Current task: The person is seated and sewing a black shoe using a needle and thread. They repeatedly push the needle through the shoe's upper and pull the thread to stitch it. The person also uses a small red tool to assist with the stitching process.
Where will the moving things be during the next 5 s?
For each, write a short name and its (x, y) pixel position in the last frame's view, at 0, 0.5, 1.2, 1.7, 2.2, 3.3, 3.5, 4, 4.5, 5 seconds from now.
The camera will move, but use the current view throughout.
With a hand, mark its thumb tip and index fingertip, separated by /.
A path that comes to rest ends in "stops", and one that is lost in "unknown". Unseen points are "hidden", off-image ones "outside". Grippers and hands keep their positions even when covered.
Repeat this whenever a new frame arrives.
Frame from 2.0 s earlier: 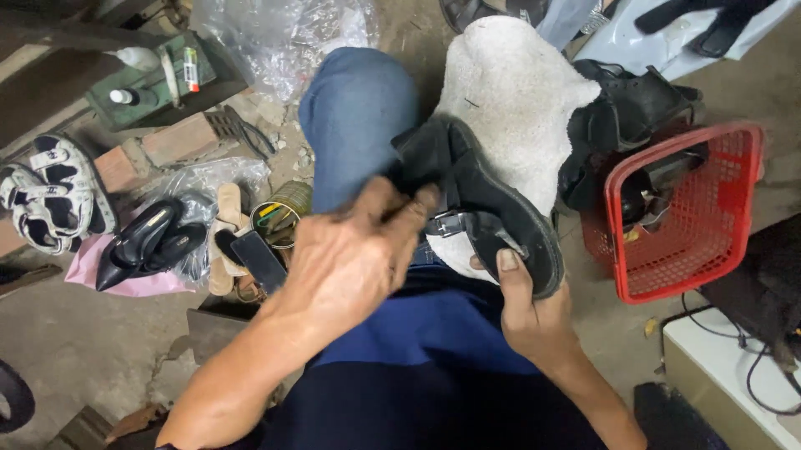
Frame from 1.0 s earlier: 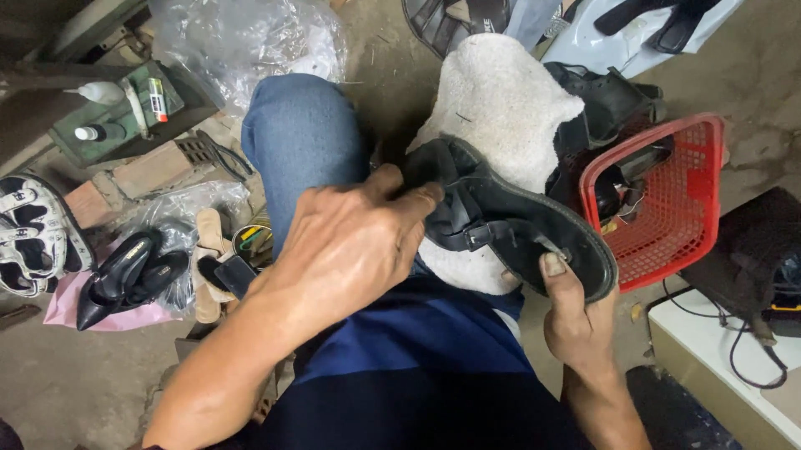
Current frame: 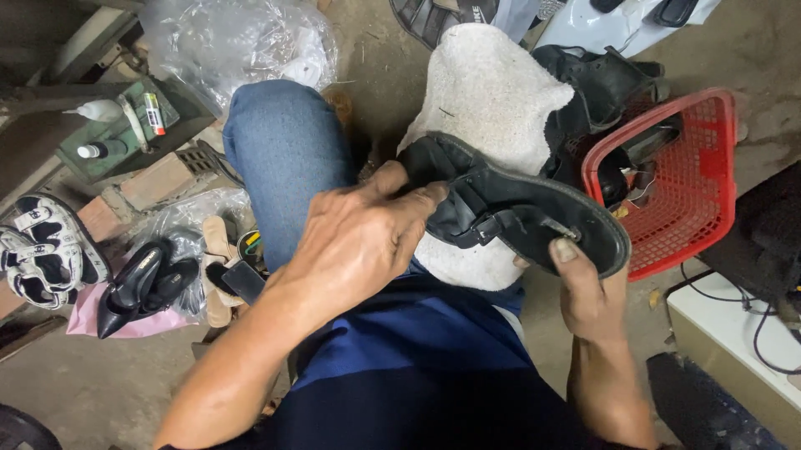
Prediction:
black buckled sandal: (511, 206) (419, 210) (414, 215) (413, 205) (409, 196) (388, 218) (395, 212) (375, 209) (377, 217) (394, 217)
stitching awl needle: hidden (387, 190) (387, 173) (382, 171) (376, 168) hidden hidden (364, 161) (370, 170) (377, 173)
black thread: hidden (476, 212) (476, 212) (476, 212) hidden hidden hidden hidden hidden (419, 175)
left hand: (419, 208)/(442, 191) (357, 227)/(380, 195) (362, 197)/(384, 176) (381, 186)/(392, 167) (349, 197)/(369, 170) (345, 190)/(368, 173) (361, 189)/(378, 163) (353, 176)/(352, 164) (366, 179)/(345, 178) (385, 178)/(357, 183)
right hand: (550, 241)/(525, 221) (436, 253)/(439, 203) (455, 229)/(443, 181) (454, 220)/(432, 172) (419, 215)/(433, 165) (415, 223)/(415, 173) (412, 225)/(418, 169) (396, 274)/(395, 188) (423, 171)/(430, 170) (433, 182)/(422, 166)

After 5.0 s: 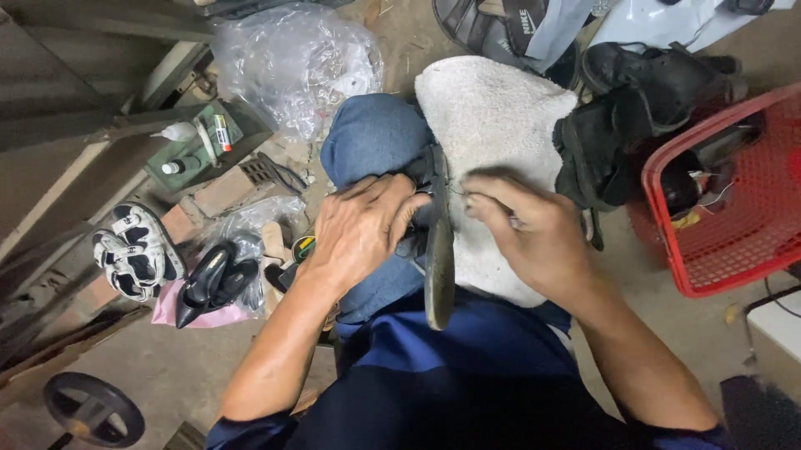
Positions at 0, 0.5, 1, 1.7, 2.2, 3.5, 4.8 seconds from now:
black buckled sandal: (436, 235) (441, 209) (425, 215) (443, 219) (454, 220) (458, 228) (486, 232)
stitching awl needle: (419, 193) (399, 189) (381, 186) (362, 217) (348, 216) (414, 255) (459, 234)
black thread: (461, 191) (466, 171) (454, 168) (489, 226) hidden hidden hidden
left hand: (427, 198)/(400, 202) (425, 175)/(403, 177) (415, 195)/(361, 199) (391, 219)/(345, 219) (363, 218)/(366, 207) (435, 249)/(425, 250) (445, 215)/(448, 186)
right hand: (473, 201)/(463, 186) (481, 178)/(466, 166) (474, 167)/(450, 168) (529, 218)/(505, 219) (435, 269)/(460, 180) (461, 283)/(476, 240) (498, 301)/(503, 275)

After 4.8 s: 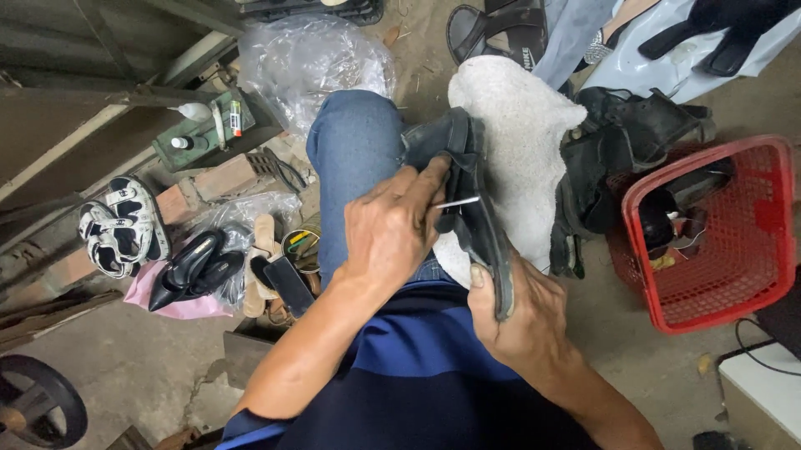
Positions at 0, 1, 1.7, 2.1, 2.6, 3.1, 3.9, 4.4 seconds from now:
black buckled sandal: (473, 210) (450, 199) (451, 189) (451, 189) (480, 195) (474, 187) (501, 189) (502, 190)
stitching awl needle: (448, 205) (357, 202) (403, 214) (401, 220) (429, 235) (332, 179) (451, 171) (462, 177)
black thread: hidden (353, 176) (530, 176) (519, 168) (503, 154) (479, 136) stops
left hand: (437, 186)/(444, 159) (396, 205)/(393, 212) (414, 216)/(416, 221) (433, 220)/(436, 220) (464, 228)/(467, 225) (348, 197)/(347, 183) (422, 205)/(443, 165) (427, 216)/(457, 175)
right hand: (479, 273)/(485, 252) (478, 257)/(484, 254) (714, 233)/(711, 214) (565, 278)/(540, 206) (517, 288)/(549, 292) (502, 210)/(485, 204) (530, 218)/(522, 200) (530, 223)/(526, 203)

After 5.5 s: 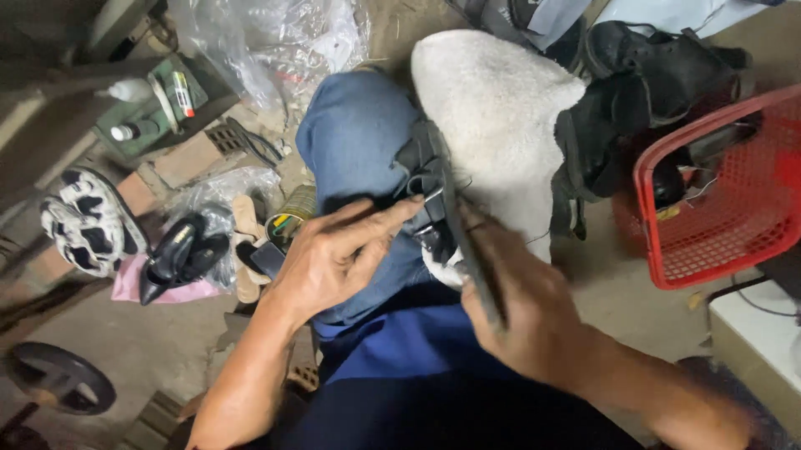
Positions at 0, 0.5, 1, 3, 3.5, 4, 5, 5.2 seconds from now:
black buckled sandal: (451, 222) (429, 225) (419, 223) (383, 227) (377, 228) (335, 233) (410, 214) (407, 219)
stitching awl needle: (425, 198) (430, 182) (422, 184) (391, 184) (376, 188) (332, 196) hidden hidden
black thread: (536, 238) (536, 238) (536, 238) (536, 238) (536, 238) (522, 111) (486, 142) (488, 167)
left hand: (386, 230)/(412, 201) (396, 213)/(419, 186) (398, 210)/(421, 187) (381, 194)/(366, 198) (373, 197)/(361, 198) (332, 200)/(324, 211) (394, 185)/(375, 187) (399, 191)/(371, 195)
right hand: (467, 272)/(462, 220) (461, 262)/(451, 217) (455, 251)/(462, 210) (445, 172)/(461, 172) unknown

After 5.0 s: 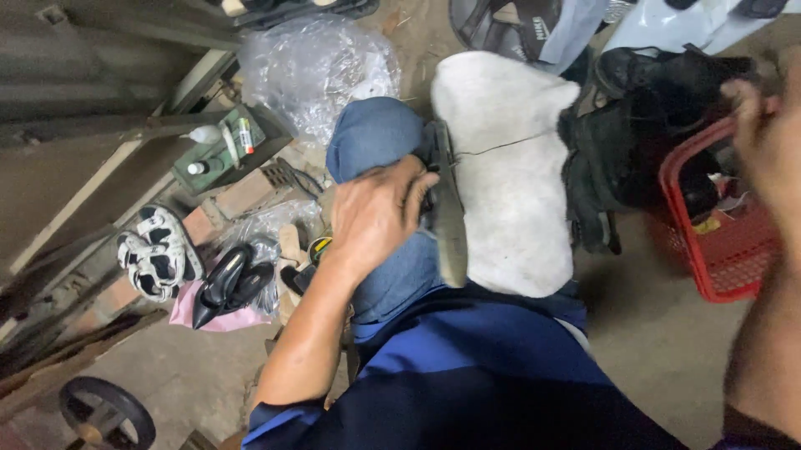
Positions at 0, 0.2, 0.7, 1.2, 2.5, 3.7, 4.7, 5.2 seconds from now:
black buckled sandal: (443, 206) (443, 210) (438, 210) (443, 205) (442, 207) (467, 201) (475, 198) (474, 204)
stitching awl needle: hidden hidden hidden (415, 183) (407, 210) (440, 216) (442, 212) (432, 222)
black thread: (507, 145) (506, 149) (557, 161) (470, 181) (477, 198) hidden (428, 207) (554, 183)
left hand: (428, 176)/(411, 182) (432, 181)/(408, 189) (424, 181)/(402, 186) (427, 202)/(390, 194) (402, 208)/(405, 182) (416, 194)/(426, 188) (432, 203)/(434, 196) (448, 214)/(451, 216)
right hand: (717, 91)/(712, 76) (550, 150)/(550, 131) (497, 225)/(477, 220) (479, 192)/(460, 144) (456, 303)/(488, 185) (493, 305)/(511, 236) (513, 290)/(526, 214) (754, 189)/(749, 225)

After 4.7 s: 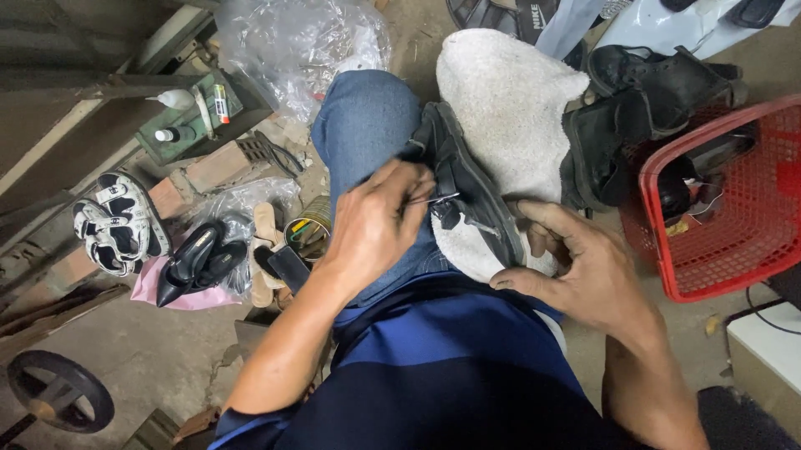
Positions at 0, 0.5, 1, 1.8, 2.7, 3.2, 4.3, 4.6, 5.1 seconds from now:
black buckled sandal: (469, 188) (468, 193) (468, 193) (494, 181) (509, 175) (506, 172) (465, 182) (462, 188) (439, 195)
stitching awl needle: (433, 200) (422, 210) (434, 218) (373, 191) (463, 173) (465, 171) (461, 159) (458, 161) (429, 167)
black thread: (419, 194) (547, 179) (501, 178) (501, 178) (501, 178) (501, 178) (501, 178) (501, 178) (520, 158)
left hand: (424, 189)/(426, 182) (439, 202)/(442, 204) (452, 210)/(460, 203) (392, 201)/(391, 181) (434, 213)/(458, 173) (437, 213)/(459, 172) (417, 176)/(455, 160) (429, 183)/(456, 158) (407, 173)/(416, 169)
right hand: (499, 284)/(517, 208) (744, 200)/(733, 235) (511, 308)/(519, 208) (537, 203)/(523, 210) (558, 196)/(547, 180) (544, 209)/(535, 197) (481, 222)/(485, 176) (479, 224)/(479, 182) (624, 133)/(647, 120)

